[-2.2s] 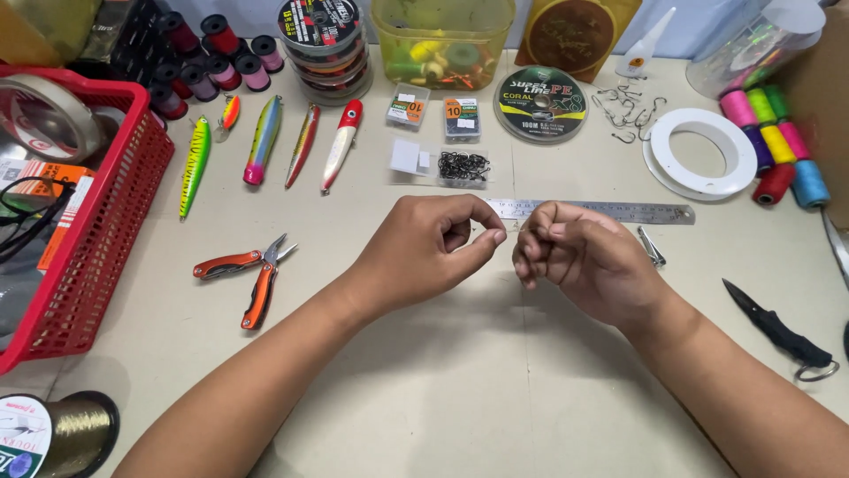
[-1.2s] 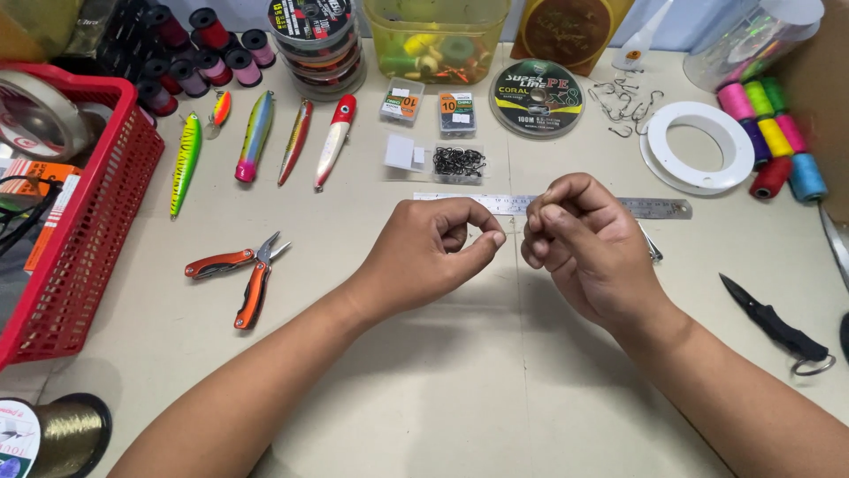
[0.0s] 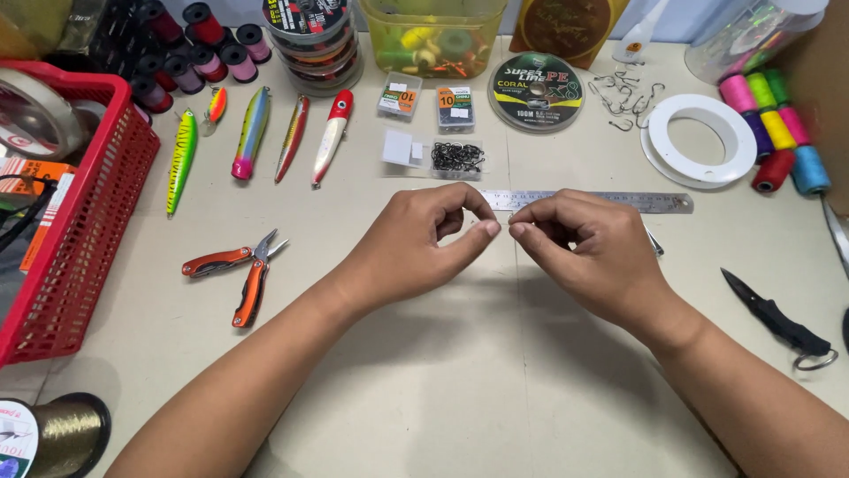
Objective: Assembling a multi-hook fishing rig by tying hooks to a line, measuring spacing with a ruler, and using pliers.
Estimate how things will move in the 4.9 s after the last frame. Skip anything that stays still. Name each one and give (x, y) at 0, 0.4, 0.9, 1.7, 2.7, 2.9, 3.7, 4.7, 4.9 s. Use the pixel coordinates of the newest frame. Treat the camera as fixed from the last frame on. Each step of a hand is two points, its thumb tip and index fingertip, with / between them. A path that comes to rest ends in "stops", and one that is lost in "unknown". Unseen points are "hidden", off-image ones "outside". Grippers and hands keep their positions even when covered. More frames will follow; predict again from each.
left hand: (484, 226)/(491, 221) (489, 230)/(495, 224) (487, 226)/(489, 223) (490, 229)/(501, 224) (491, 227)/(499, 221) (488, 224)/(496, 220) (476, 204)/(437, 245) (487, 218)/(433, 247) (484, 218)/(437, 251)
right hand: (521, 222)/(514, 220) (519, 226)/(512, 224) (522, 223)/(514, 220) (516, 224)/(513, 223) (523, 222)/(516, 222) (526, 222)/(518, 218) (529, 218)/(522, 216) (572, 213)/(579, 234) (572, 203)/(581, 231)

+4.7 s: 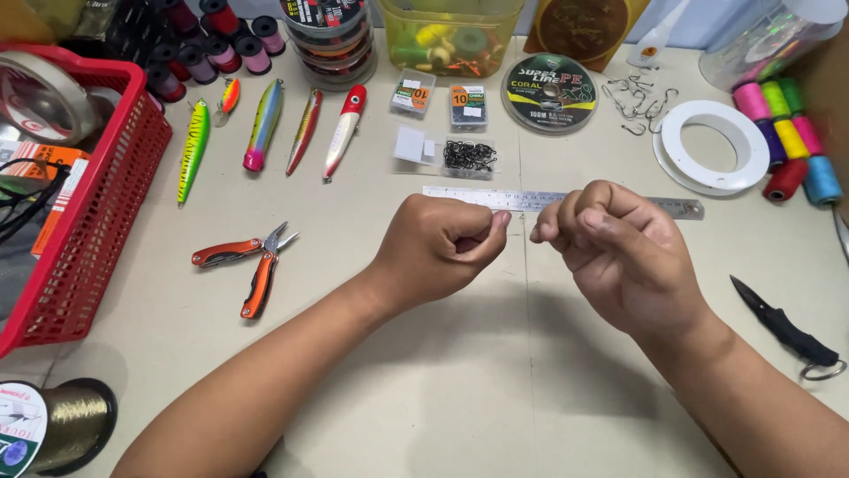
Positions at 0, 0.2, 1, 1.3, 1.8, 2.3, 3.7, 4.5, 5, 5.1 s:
clear fishing line rig with hooks: (521, 218) (525, 216) (523, 213) (526, 209) (505, 209) (502, 211) (541, 204) (526, 219) (517, 229) (516, 224)
left hand: (502, 218)/(448, 246) (499, 217)/(450, 249) (482, 214)/(450, 245) (492, 208)/(437, 237) (466, 187)/(476, 212) (490, 184)/(513, 200) (480, 192)/(488, 204) (463, 185)/(468, 190) (475, 186)/(481, 194) (480, 193)/(486, 201)
right hand: (590, 216)/(596, 237) (590, 205)/(597, 234) (569, 207)/(570, 226) (567, 201)/(570, 218) (589, 175)/(576, 182) (531, 211)/(520, 194) (595, 175)/(585, 183) (579, 194)/(569, 203) (565, 220)/(564, 228) (564, 220)/(560, 228)

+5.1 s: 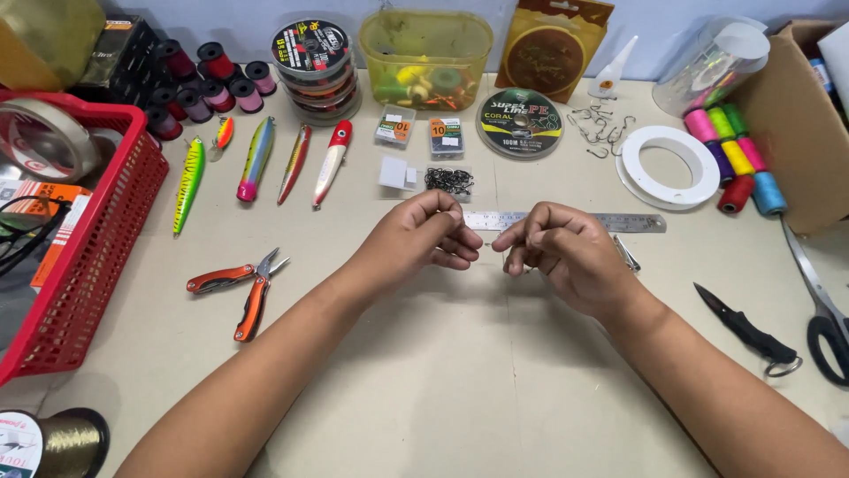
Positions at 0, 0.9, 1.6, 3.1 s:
clear fishing line rig with hooks: (491, 244) (493, 251) (493, 255) (487, 219)
left hand: (457, 217)/(463, 224) (469, 234)/(474, 243) (471, 232)/(479, 240) (435, 219)/(439, 221)
right hand: (533, 239)/(530, 247) (518, 235)/(509, 242) (509, 250)/(495, 245) (531, 220)/(523, 218)

